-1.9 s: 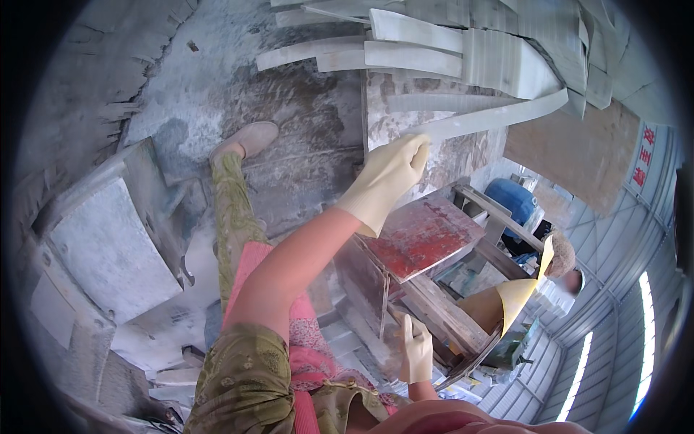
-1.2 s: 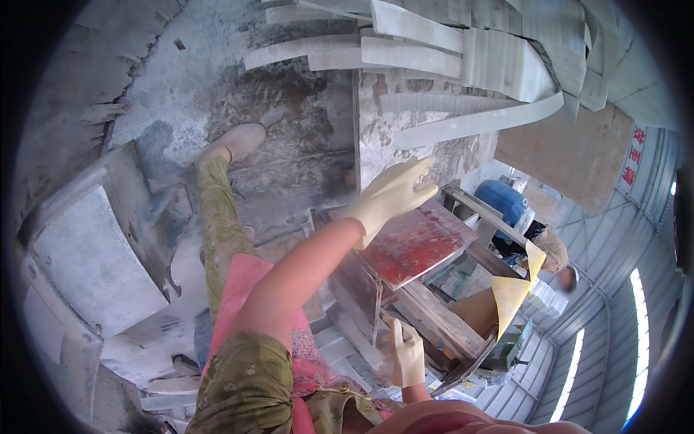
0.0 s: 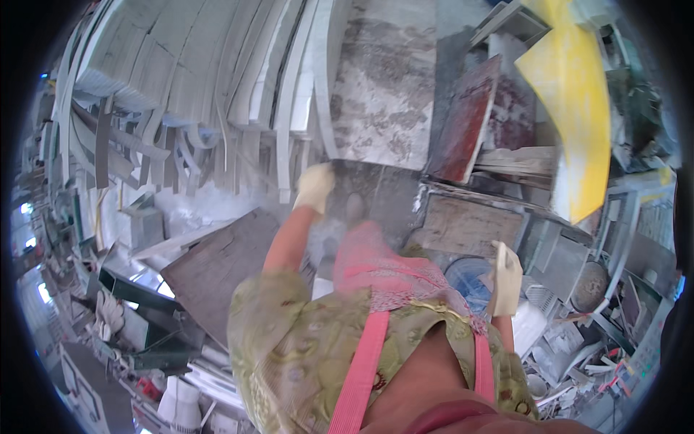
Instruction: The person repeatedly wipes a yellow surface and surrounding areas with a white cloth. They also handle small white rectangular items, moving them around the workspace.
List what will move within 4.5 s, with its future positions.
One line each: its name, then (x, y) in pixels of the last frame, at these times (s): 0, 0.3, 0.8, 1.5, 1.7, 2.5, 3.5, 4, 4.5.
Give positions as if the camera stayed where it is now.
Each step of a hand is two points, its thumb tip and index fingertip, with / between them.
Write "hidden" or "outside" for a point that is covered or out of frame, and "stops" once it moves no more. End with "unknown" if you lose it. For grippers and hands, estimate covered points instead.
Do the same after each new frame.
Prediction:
long grey stone strip: (329, 60) (326, 77) (329, 46) hidden hidden hidden hidden hidden hidden
stack of small white tiles: hidden hidden hidden hidden hidden hidden (601, 193) (545, 134) (564, 142)
left hand: (323, 171)/(324, 173) (328, 140)/(328, 138) (298, 114)/(290, 113) (548, 262)/(543, 263) (571, 257)/(564, 256) (607, 280)/(602, 278) (605, 198)/(594, 191) (561, 125)/(545, 115) (572, 145)/(559, 135)
right hand: (503, 248)/(496, 246) (489, 283)/(480, 284) (486, 267)/(478, 271) (565, 308)/(562, 309) (588, 295)/(600, 303) (599, 273)/(615, 269) (610, 229)/(615, 200) (610, 274)/(619, 271) (610, 266)/(620, 259)

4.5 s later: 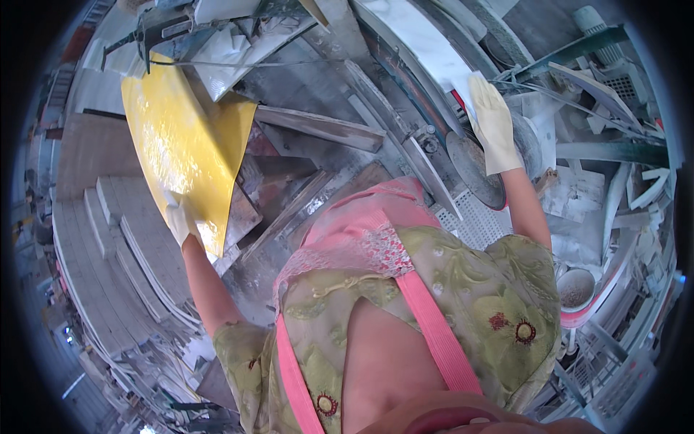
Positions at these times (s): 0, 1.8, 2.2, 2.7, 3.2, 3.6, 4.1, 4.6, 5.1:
stack of small white tiles: (182, 205) (186, 200) (186, 208) (188, 212) (187, 203) (182, 189) (190, 177) (190, 182) (198, 191)
small white square tile: hidden hidden (435, 55) (418, 28) (411, 17) (284, 70) (196, 166) hidden hidden
left hand: (184, 197)/(183, 199) (186, 186)/(184, 189) (180, 201)/(170, 207) (186, 204)/(174, 210) (186, 195)/(180, 205) (190, 186)/(186, 191) (190, 173)/(198, 179) (199, 174)/(197, 188) (194, 180)/(196, 183)
right hand: (473, 108)/(471, 80) (311, 104)/(308, 93) (439, 67)/(428, 36) (422, 47)/(406, 23) (425, 36)/(410, 11) (283, 55)/(288, 59) (194, 175)/(202, 169) (204, 193)/(213, 185) (369, 54)/(372, 49)

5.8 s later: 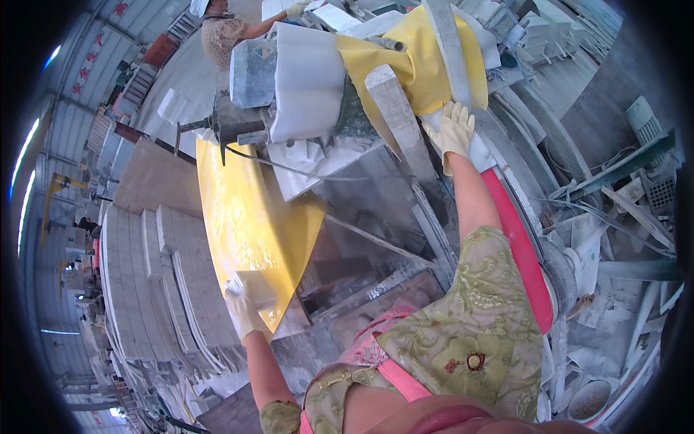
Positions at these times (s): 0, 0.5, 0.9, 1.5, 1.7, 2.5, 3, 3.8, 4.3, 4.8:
stack of small white tiles: (252, 289) (252, 285) (253, 281) (252, 281) (252, 283) (259, 275) (262, 278) (254, 280) stops
small white square tile: hidden (488, 172) (507, 218) (495, 194) (490, 190) (374, 214) (262, 261) hidden hidden hidden
small white square tile: hidden hidden hidden hidden hidden hidden hidden hidden (448, 123) (459, 138)
left hand: (246, 279)/(227, 281) (245, 275)/(239, 277) (245, 268)/(239, 274) (244, 268)/(238, 271) (245, 270)/(237, 272) (254, 266)/(244, 266) (252, 270)/(246, 269) (266, 275)/(247, 265) (254, 276)/(233, 277) (256, 276)/(235, 277)
right hand: (426, 125)/(451, 102) (457, 161)/(474, 140) (510, 215)/(514, 187) (512, 217)/(512, 195) (499, 213)/(494, 182) (378, 211)/(376, 200) (250, 279)/(257, 264) (452, 152)/(458, 137) (442, 136)/(451, 114) (472, 162)/(476, 147)

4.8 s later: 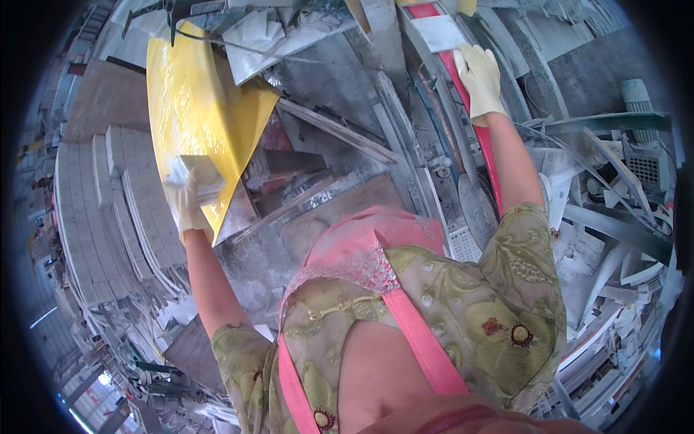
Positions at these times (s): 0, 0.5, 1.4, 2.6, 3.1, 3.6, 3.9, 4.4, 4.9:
stack of small white tiles: (196, 177) (196, 180) (196, 176) (204, 174) (204, 172) (189, 187) (200, 182) (181, 207) (159, 201)
small white square tile: (439, 33) (431, 41) (478, 119) hidden hidden hidden hidden hidden hidden
left hand: (199, 167)/(178, 175) (197, 172)/(171, 178) (197, 162)/(180, 166) (183, 156)/(184, 166) (209, 161)/(190, 179) (183, 183)/(191, 180) (184, 191)/(197, 180) (170, 214)/(187, 193) (149, 209)/(164, 189)
right hand: (451, 57)/(457, 45) (417, 38)/(429, 24) (480, 125)/(478, 100) (234, 191)/(222, 164) (233, 196)/(222, 170) (240, 171)/(234, 153) (229, 170)/(219, 150) (230, 171)/(225, 149) (213, 159)/(214, 141)

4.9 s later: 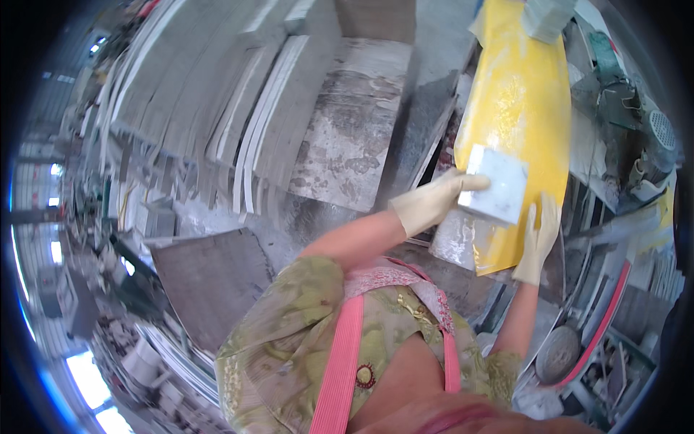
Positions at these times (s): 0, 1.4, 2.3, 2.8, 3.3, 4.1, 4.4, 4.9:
stack of small white tiles: (493, 186) (509, 19) (514, 20) (514, 22) (514, 22) (521, 7) (512, 13) (512, 13)
left hand: (483, 180)/(491, 173) (509, 7)/(507, 11) (519, 16)/outside (514, 30)/(521, 17) (506, 32)/(519, 14) (512, 26)/(516, 7) (522, 35)/(529, 32) (517, 136)/(504, 133)
right hand: (533, 206)/(542, 193) (503, 106)/(517, 94) (504, 103)/(516, 91) (505, 101)/(518, 93) (503, 102)/(516, 93) (499, 100)/(507, 97) (494, 91)/(504, 91) (588, 248)/(583, 244)

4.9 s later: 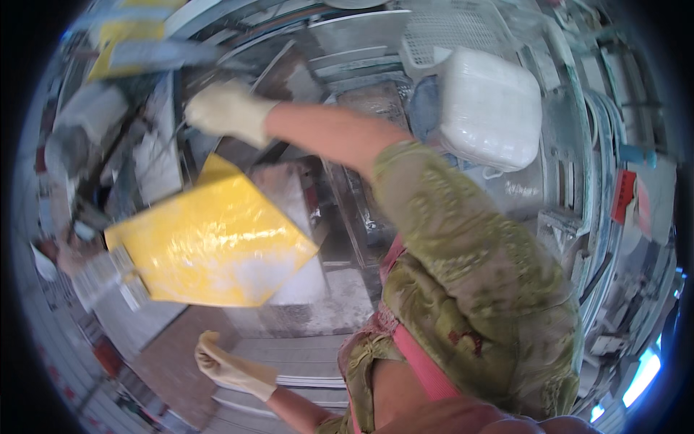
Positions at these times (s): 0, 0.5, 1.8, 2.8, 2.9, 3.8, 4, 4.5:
glossy white square tile: (442, 54) (442, 54) (445, 14) (230, 108) (226, 112) (193, 132) (207, 158) (253, 270)
left hand: (203, 338)/(210, 335) (380, 49)/(380, 50) (435, 14)/(448, 25) (255, 121)/(224, 127) (249, 129)/(219, 135) (191, 164)/(198, 150) (210, 176)/(214, 178) (239, 279)/(252, 273)
right hand: (202, 119)/(206, 121) (555, 54)/(565, 42) (562, 69)/(573, 56) (225, 72)/(222, 82) (218, 75)/(217, 86) (196, 118)/(207, 130) (209, 144)/(222, 156) outside

